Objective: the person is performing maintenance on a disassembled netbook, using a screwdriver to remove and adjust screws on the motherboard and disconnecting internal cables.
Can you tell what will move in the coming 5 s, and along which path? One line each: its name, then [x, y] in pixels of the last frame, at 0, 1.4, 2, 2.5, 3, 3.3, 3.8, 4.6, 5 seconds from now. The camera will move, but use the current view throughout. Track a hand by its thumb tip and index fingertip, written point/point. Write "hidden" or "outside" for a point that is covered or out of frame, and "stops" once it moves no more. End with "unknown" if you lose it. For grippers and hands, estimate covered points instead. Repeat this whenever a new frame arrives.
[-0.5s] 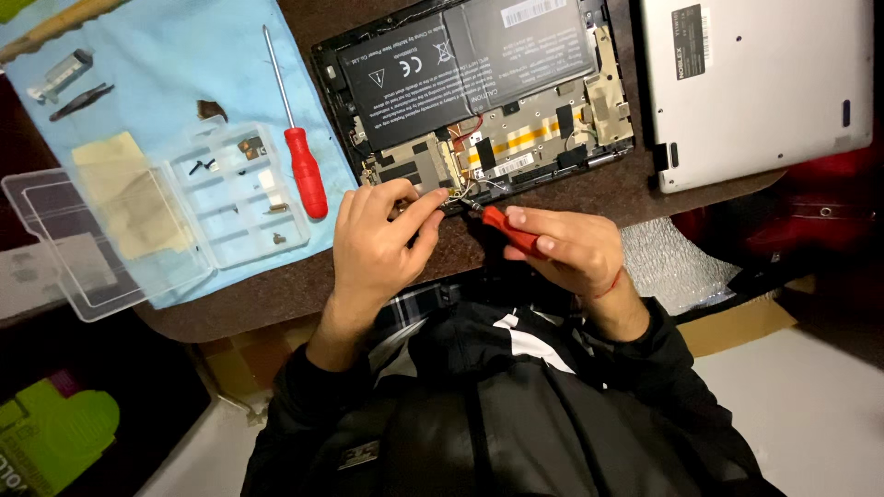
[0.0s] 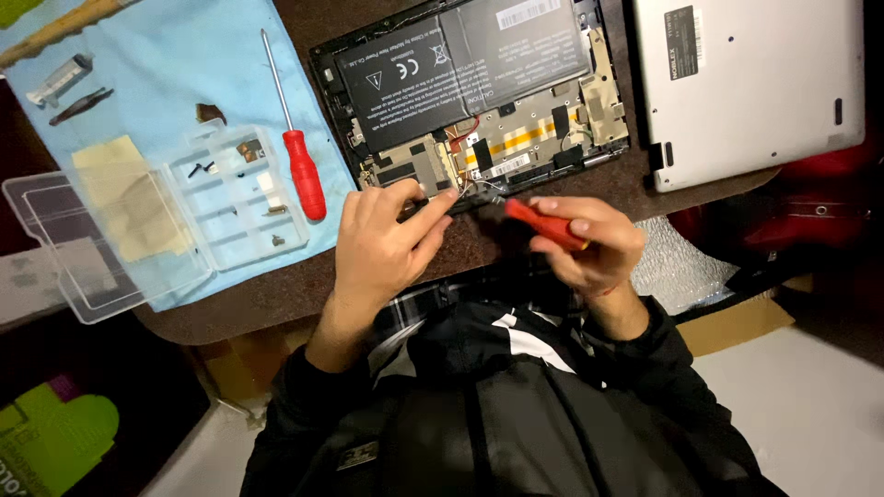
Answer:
short red screwdriver with yellow cap: [533, 220] [608, 158] [619, 157] [680, 164] [689, 150] [684, 159] [666, 206] [658, 187] [664, 185]
left hand: [447, 215]/[452, 195] [445, 214]/[446, 189] [420, 206]/[412, 195] [404, 215]/[402, 193] [399, 200]/[394, 174] [398, 199]/[392, 175] [401, 202]/[394, 185] stops
right hand: [532, 243]/[574, 228] [601, 180]/[640, 159] [600, 164]/[646, 149] [652, 174]/[723, 177] [664, 157]/[717, 169] [658, 166]/[714, 177] [642, 208]/[691, 212] [646, 190]/[688, 192] [651, 190]/[697, 189]

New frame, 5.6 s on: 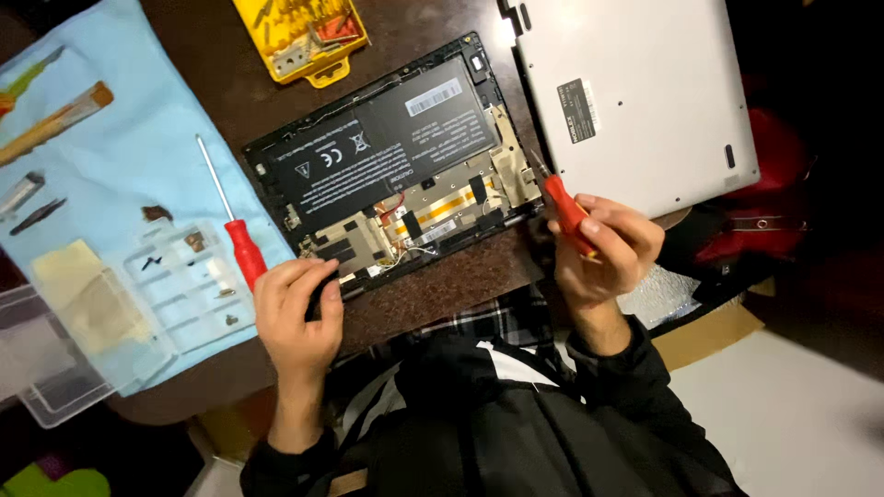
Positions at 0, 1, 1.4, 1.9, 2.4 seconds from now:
short red screwdriver with yellow cap: [564, 207] [472, 191] [381, 177] [203, 155] [172, 165]
left hand: [336, 278]/[336, 264] [260, 327]/[258, 313] [247, 323]/[245, 310] [228, 340]/[245, 322] [228, 344]/[248, 330]
right hand: [550, 218]/[586, 224] [472, 207]/[498, 183] [401, 185]/[382, 159] [213, 144]/[207, 136] [178, 148]/[165, 148]

